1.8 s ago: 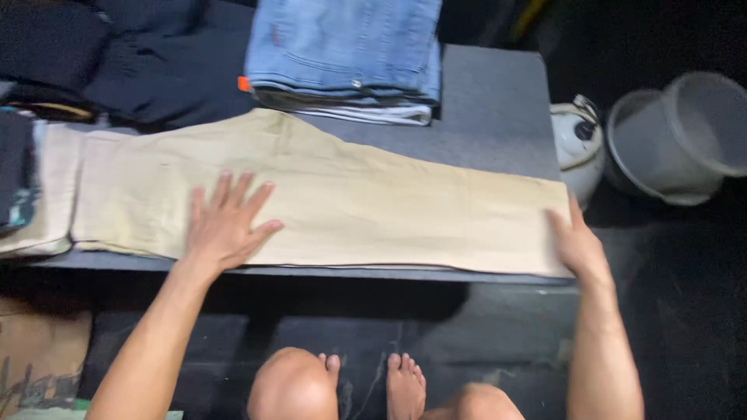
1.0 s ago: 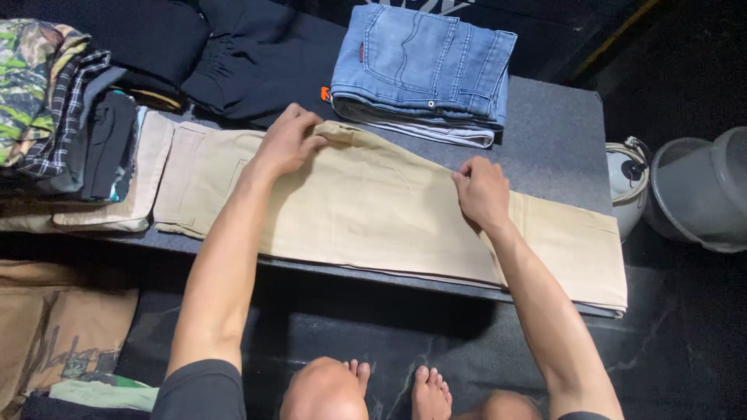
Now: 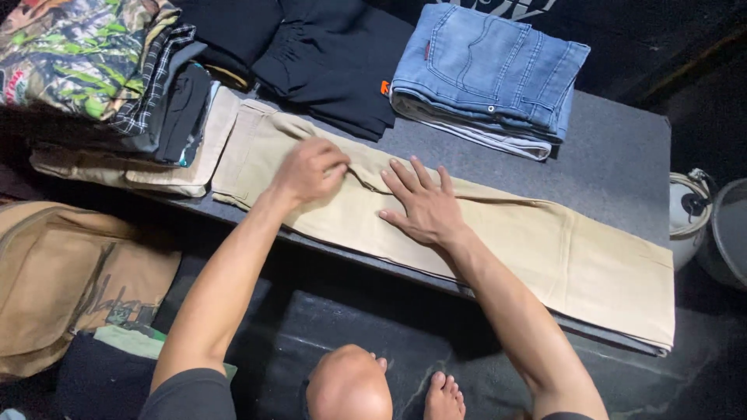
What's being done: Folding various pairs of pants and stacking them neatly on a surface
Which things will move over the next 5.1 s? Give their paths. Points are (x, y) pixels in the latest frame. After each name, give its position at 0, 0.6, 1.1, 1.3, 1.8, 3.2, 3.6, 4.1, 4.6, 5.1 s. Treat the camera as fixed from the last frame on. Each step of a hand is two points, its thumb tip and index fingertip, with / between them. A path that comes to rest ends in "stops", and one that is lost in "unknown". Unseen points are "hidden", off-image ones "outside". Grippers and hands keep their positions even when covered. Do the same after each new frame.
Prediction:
beige khaki pants: (426, 228) (427, 220) (427, 220) (427, 220) (427, 220) (429, 214) (521, 231) (385, 202) stops
left hand: (341, 169)/(342, 161) (312, 155)/(305, 114) (371, 188)/(383, 170) (371, 187)/(377, 173) (370, 186)/(373, 172) (369, 178)/(368, 169) (373, 181)/(374, 168) (371, 185)/(371, 172) stops
right hand: (380, 218)/(384, 173) (479, 221)/(492, 187) (418, 212)/(427, 173) (391, 216)/(398, 177) (627, 261)/(659, 244) (660, 316)/(643, 307) outside (420, 240)/(415, 222) (425, 153)/(438, 140) (396, 166)/(399, 163)

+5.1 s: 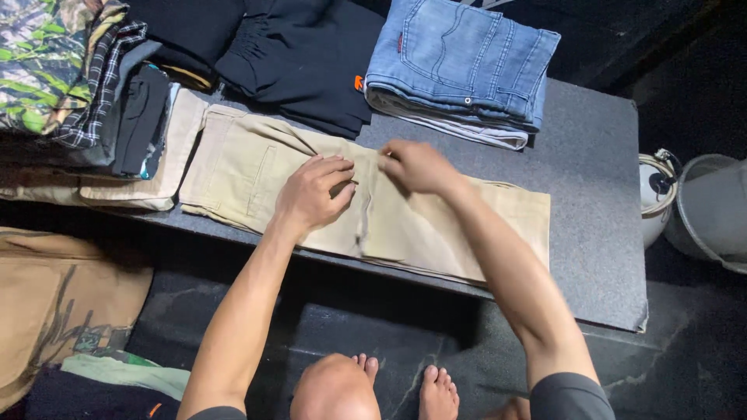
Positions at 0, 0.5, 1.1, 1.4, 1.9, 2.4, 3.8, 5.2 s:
beige khaki pants: (368, 204) (367, 201) (370, 199) (378, 199) (377, 202) (380, 200) (390, 203) (371, 199)
right hand: (380, 165)/(383, 161) (381, 172)/(390, 166) (458, 186)/(469, 176) (510, 196)/(529, 196) (526, 194)/(542, 198) (531, 190)/(541, 198) (552, 300)/(555, 286) (402, 179)/(407, 165)

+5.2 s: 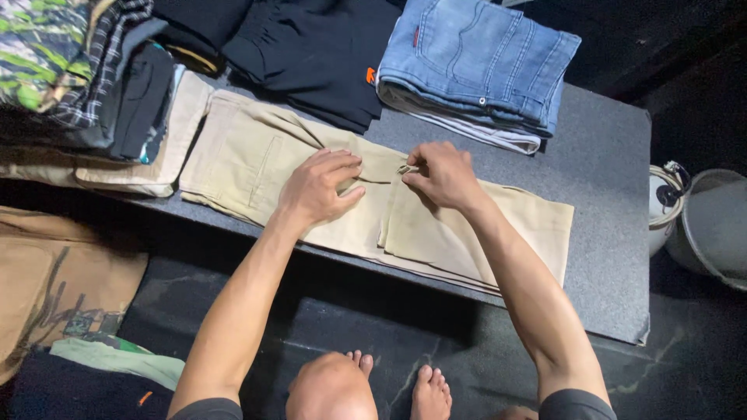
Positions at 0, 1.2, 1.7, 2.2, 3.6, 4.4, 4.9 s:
beige khaki pants: (373, 198) (369, 204) (375, 199) (471, 217) (481, 237) (527, 173) (505, 55)
left hand: (362, 191)/(357, 173) (213, 184)/(174, 172) (220, 160)/(199, 143) (520, 261)/(521, 232) (413, 255)/(424, 207) (438, 139)/(424, 81) (425, 28)/(400, 30)
right hand: (406, 179)/(411, 165) (368, 197)/(362, 165) (371, 194)/(364, 162) (597, 176)/(552, 145) (541, 259)/(588, 227) (599, 206)/(620, 183) (566, 90)/(594, 71)

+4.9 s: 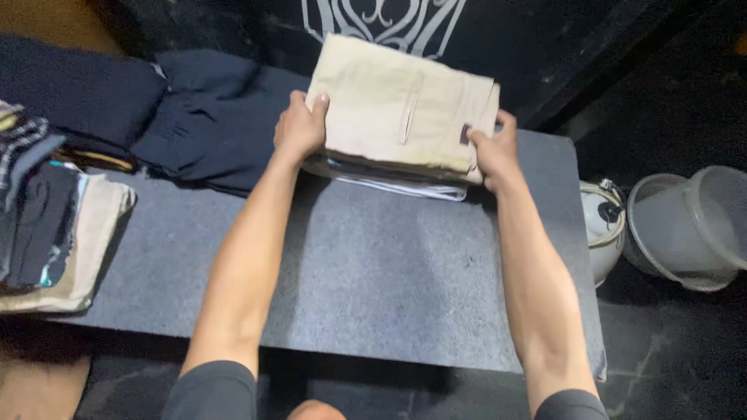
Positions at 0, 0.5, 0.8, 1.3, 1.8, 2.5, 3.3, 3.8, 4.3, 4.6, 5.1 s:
beige khaki pants: (403, 111) (355, 119) stops
light gray cargo pants: hidden hidden hidden hidden outside outside outside outside outside outside (99, 374)
left hand: (324, 97)/(305, 99) (376, 80)/(376, 40) (382, 100)/(363, 58) (301, 227)/(286, 187) outside/(284, 403) outside outside outside outside outside outside
right hand: (470, 132)/(493, 112) (423, 101)/(449, 60) (409, 110)/(430, 75) (425, 189)/(441, 150) (393, 198)/(408, 162) outside outside outside outside outside (161, 259)/(142, 206)

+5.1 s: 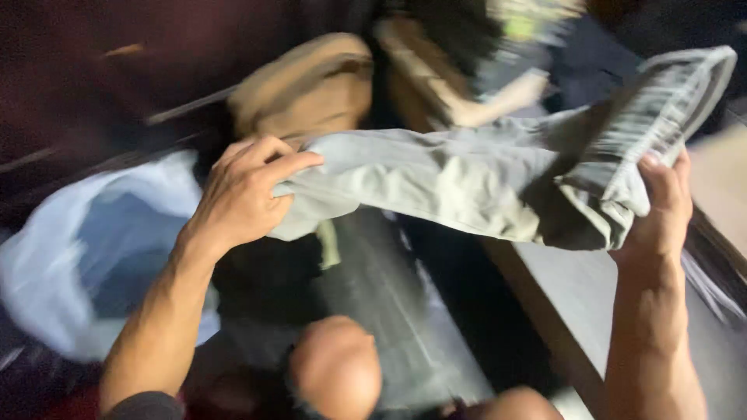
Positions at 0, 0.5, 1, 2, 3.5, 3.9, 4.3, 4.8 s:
light gray cargo pants: (490, 181) (629, 330) (627, 349) (663, 348) (585, 275) (612, 288) (549, 270) (567, 290)
left hand: (288, 191)/(318, 160) (579, 184)/(595, 200) (580, 223)/(616, 213) outside (511, 162)/(507, 164) (520, 148)/(520, 135) unknown
right hand: (639, 164)/(649, 129) outside outside outside outside outside outside outside

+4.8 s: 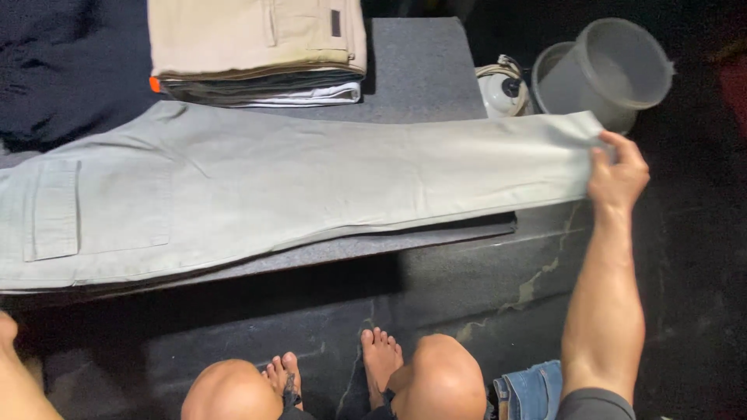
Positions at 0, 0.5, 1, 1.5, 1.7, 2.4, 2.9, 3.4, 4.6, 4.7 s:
light gray cargo pants: (286, 187) (305, 196) (283, 202) (283, 202) (283, 202) (284, 195) stops
right hand: (595, 152)/(604, 134) (573, 186)/(580, 173) (519, 170)/(531, 155) (313, 147)/(321, 139) (317, 135)/(324, 131) stops

